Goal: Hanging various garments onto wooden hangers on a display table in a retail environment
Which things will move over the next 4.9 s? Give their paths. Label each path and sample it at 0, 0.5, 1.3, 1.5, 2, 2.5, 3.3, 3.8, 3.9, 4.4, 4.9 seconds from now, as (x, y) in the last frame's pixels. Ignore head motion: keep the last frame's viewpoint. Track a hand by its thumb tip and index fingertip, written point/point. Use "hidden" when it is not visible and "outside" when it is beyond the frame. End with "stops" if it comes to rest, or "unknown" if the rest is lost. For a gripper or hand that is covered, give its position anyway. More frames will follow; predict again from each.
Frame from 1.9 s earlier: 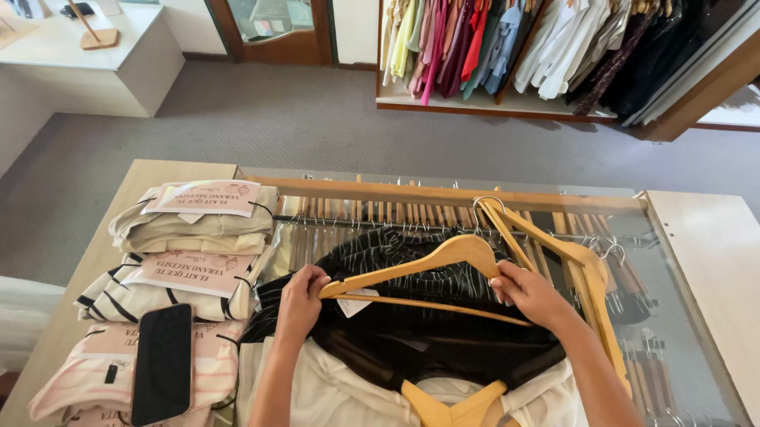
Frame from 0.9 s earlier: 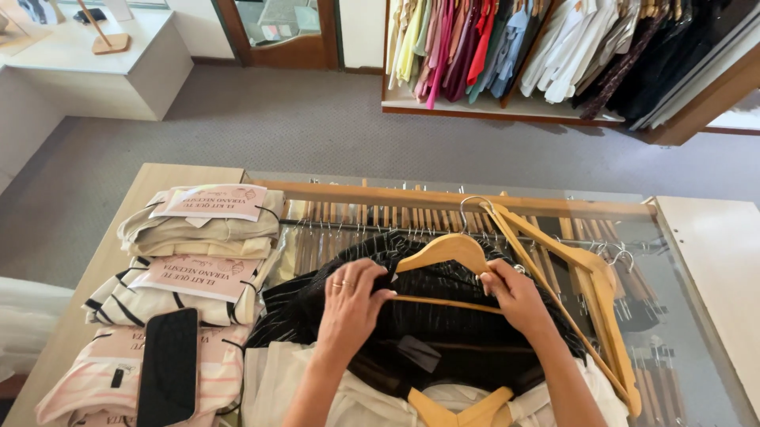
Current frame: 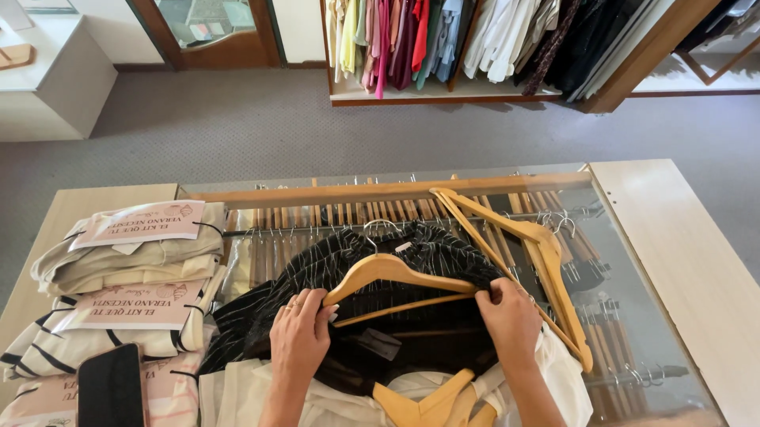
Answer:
wooden hanger: (382, 270) (424, 315) (434, 381) stops
wooden hanger: (537, 242) (537, 242) (555, 228) (595, 193) (409, 179) (450, 242) (438, 379) (415, 351) stops
pale wooden hanger: hidden hidden (526, 234) (526, 234) (526, 234) (526, 234) (526, 234) (531, 236) (542, 228) (468, 169) (424, 227)
black top with gray tag: (398, 329) (409, 331) (344, 363) stops
black top with white stripes: (422, 255) (422, 255) (394, 272) (393, 273) (375, 278) (384, 300) (390, 322) (376, 307) stops
black top with white stripes: hidden hidden hidden hidden hidden (358, 259) (358, 259) (400, 259) (401, 257) (383, 264) (380, 272)
left hand: (331, 304)/(325, 299) (370, 328)/(366, 318) (361, 271)/(355, 268) (360, 277)/(356, 266) (353, 293)/(361, 291) (289, 310)/(288, 296) (397, 375)/(397, 356) (372, 260)/(371, 242) (369, 261)/(363, 252) (381, 283)/(371, 281) (310, 290)/(315, 281)
right hand: (485, 295)/(488, 294) (510, 294)/(509, 289) (557, 261)/(566, 268) (599, 235)/(572, 240) (410, 230)/(398, 239) (488, 260)/(486, 271) (483, 332)/(472, 320) (537, 259)/(555, 267) (545, 254)/(561, 257) (452, 194)/(439, 194) (458, 236)/(461, 240)

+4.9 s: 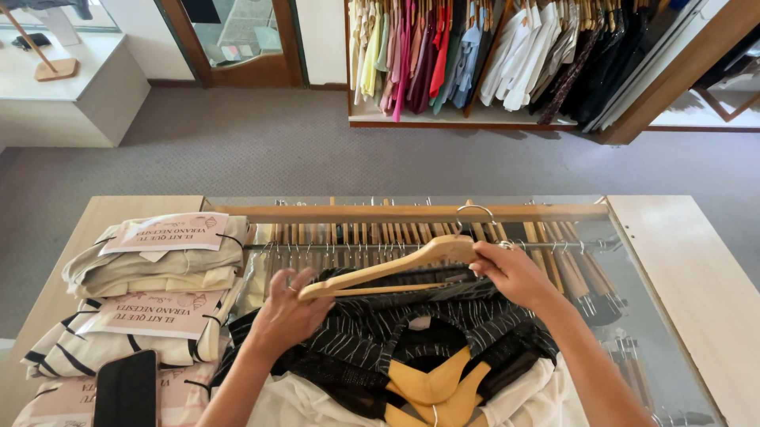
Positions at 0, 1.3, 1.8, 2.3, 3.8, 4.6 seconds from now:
wooden hanger: (444, 412) (444, 412) (444, 412) (444, 412) (414, 244) (403, 267)
wooden hanger: (429, 384) (429, 384) (424, 371) (432, 266) (399, 249) (399, 249)
pale wooden hanger: (442, 251) (403, 233) stops
wooden hanger: (404, 419) (404, 419) (404, 419) (404, 419) (404, 419) (440, 414)
black top with gray tag: (344, 382) (344, 382) (344, 382) (344, 382) (400, 324) (402, 323)
black top with white stripes: (386, 336) (386, 336) (399, 324) (414, 314) (300, 307) (300, 307)
black top with white stripes: (398, 294) (407, 279) (405, 280) hidden hidden hidden
left hand: (325, 307)/(331, 299) (377, 265)/(366, 242) (390, 368)/(390, 351) (413, 286)/(398, 277) (363, 277)/(355, 269) (402, 411)/(403, 407)
right hand: (475, 262)/(478, 267) (462, 262)/(468, 253) (460, 357)/(436, 343) (455, 286)/(456, 279) (428, 261)/(439, 240) (450, 412)/(437, 391)

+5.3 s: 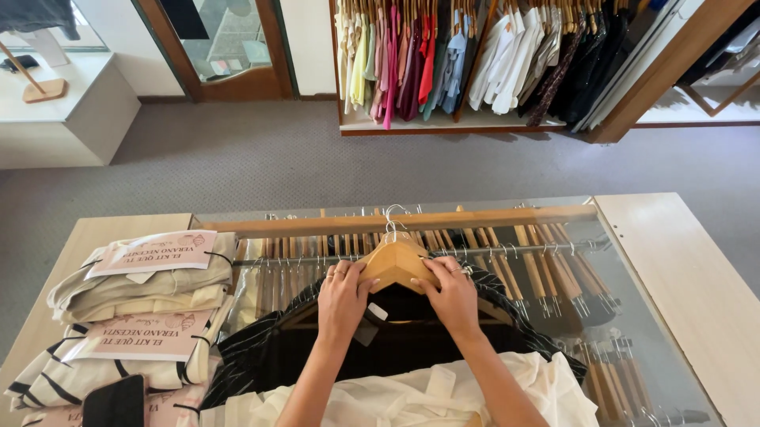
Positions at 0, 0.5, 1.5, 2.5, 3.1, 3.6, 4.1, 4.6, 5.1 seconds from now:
wooden hanger: hidden (468, 422) (392, 271) (392, 287) stops
wooden hanger: hidden hidden hidden hidden (432, 363) (403, 342) (391, 331) (390, 333) (359, 310)
sheer black top: (398, 338) (391, 321) stops
sheer white top: (410, 394) (410, 389) (391, 352) (338, 342) stops
white T-shirt: hidden hidden (404, 411) (404, 426) outside outside outside outside (404, 422)
left hand: (377, 282)/(363, 268) outside/(434, 417) (370, 296)/(354, 288) outside (387, 378)/(383, 364) (332, 376)/(330, 369) (331, 375)/(316, 366) (325, 375)/(313, 369) (297, 367)/(287, 357)
right hand: (414, 280)/(422, 259) (455, 322)/(446, 317) (410, 289)/(421, 273) (490, 357)/(479, 352) (459, 394)/(458, 362) (422, 333)/(416, 341) (468, 354)/(457, 318) (537, 377)/(539, 378) (601, 409)/(602, 409)

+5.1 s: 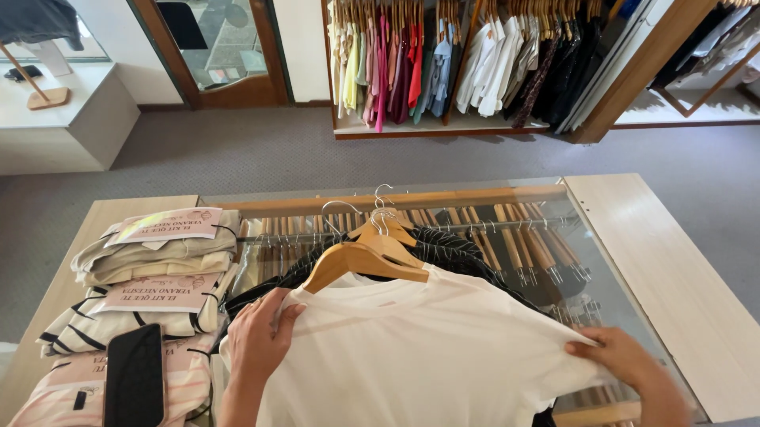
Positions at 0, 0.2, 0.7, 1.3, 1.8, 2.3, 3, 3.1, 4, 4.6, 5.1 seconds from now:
wooden hanger: (351, 260) (356, 264) (382, 282) (420, 300) (388, 266) (407, 269) (484, 181) (531, 174) (531, 250) (524, 248) (524, 248)
sheer white top: (333, 289) (333, 289) (333, 289) (333, 289) (333, 289) (333, 289) (333, 289) (333, 289) (333, 289) (333, 289) (369, 292)
white T-shirt: (392, 356) (389, 357) (392, 368) (385, 377) (373, 346) (386, 331) (386, 328) (389, 326) (405, 336) (382, 330) (382, 330)
left hand: (298, 305)/(289, 300) (303, 307)/(295, 305) (324, 314)/(316, 307) (282, 398)/(266, 381) (334, 307)/(317, 278) (318, 296)/(316, 303) (373, 287)/(365, 289) (369, 291)/(364, 294) (411, 300)/(391, 289) (389, 321)/(391, 314) (342, 280)/(331, 270)
right hand: (565, 347)/(567, 351) (589, 326)/(597, 321) (491, 279)/(473, 269) (433, 296)/(427, 302) (400, 267)/(395, 269) (422, 261)/(416, 268) (515, 181)/(499, 176) (556, 179)/(537, 169) (527, 253)/(546, 252) (464, 248)/(468, 244) (388, 272)/(396, 253)

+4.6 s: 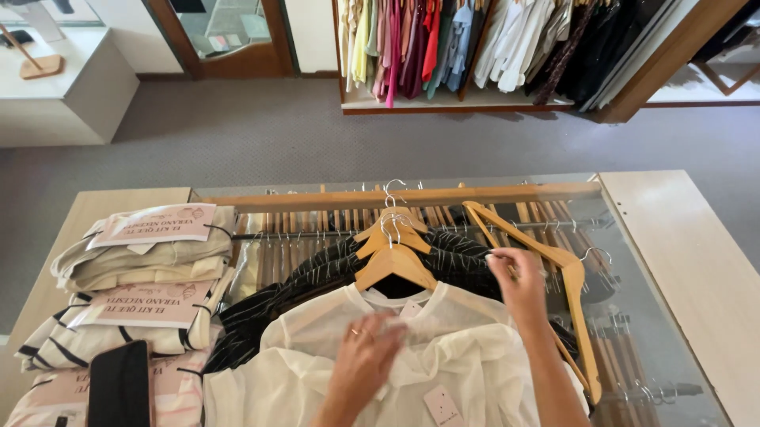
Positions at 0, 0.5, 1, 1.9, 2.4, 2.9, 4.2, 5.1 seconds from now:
wooden hanger: hidden hidden hidden hidden hidden hidden (393, 260) (411, 281)
wooden hanger: hidden hidden hidden (393, 262) (393, 262) (394, 285) (607, 250) (570, 290)
wooden hanger: (394, 263) (384, 263) (428, 269) (585, 261) (562, 276) (572, 277) (572, 277) hidden
black top with gray tag: hidden hidden hidden hidden hidden hidden (394, 314) (388, 332)
sheer black top: (394, 287) (394, 287) (394, 287) (394, 287) (394, 287) (390, 338) (356, 359) (362, 384)
sheer white top: (386, 318) (378, 326) (378, 339) (404, 369) (455, 379) stops
left hand: (400, 345)/(402, 337) (348, 297)/(335, 282) (292, 304)/(298, 304) (364, 386)/(359, 387) (362, 289)/(345, 276) (356, 308)/(347, 295) (354, 378)/(373, 383) (369, 298)/(358, 291)
right hand: (489, 264)/(492, 257) (400, 285)/(409, 264) (445, 279)/(449, 278) (615, 261)/(597, 273) (568, 289)/(588, 296) (401, 292)/(403, 282) (638, 258)/(618, 265) (436, 289)/(441, 260)

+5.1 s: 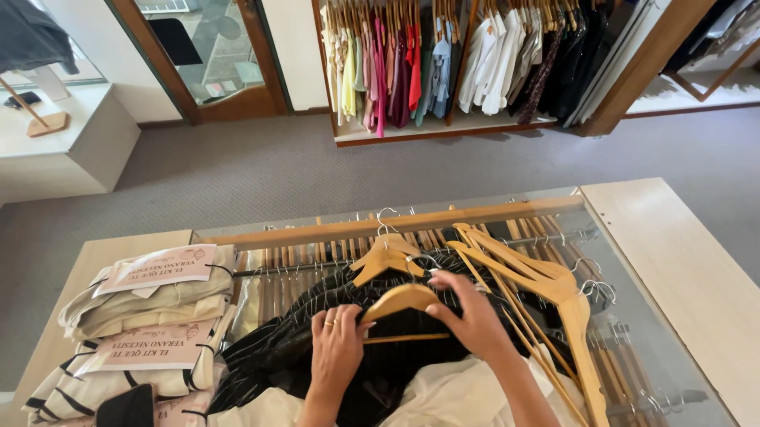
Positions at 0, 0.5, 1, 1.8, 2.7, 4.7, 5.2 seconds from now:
wooden hanger: (410, 300) (437, 312) (495, 247) (545, 281) (544, 289) hidden hidden
wooden hanger: (387, 262) (387, 262) (387, 262) (387, 262) (374, 310) (566, 288) (558, 281)
black top with gray tag: (392, 353) (387, 356) (408, 348) (410, 357) (410, 357) hidden hidden
black top with white stripes: (338, 299) (338, 299) (338, 299) (396, 311) (374, 349) (392, 352) (414, 352)
black top with white stripes: hidden hidden hidden hidden (371, 292) (371, 292) (395, 297)
left hand: (370, 320)/(359, 313) (317, 321)/(323, 320) (364, 332)/(370, 326) (366, 287)/(346, 279) (343, 332)/(332, 317) (364, 387)/(351, 387) (364, 273)/(343, 263)
right hand: (432, 306)/(436, 277) (452, 312)/(448, 312) (544, 251)/(528, 241) (564, 287)/(580, 292) (384, 315)/(388, 312) (566, 304)/(601, 306) (511, 303)/(530, 286)

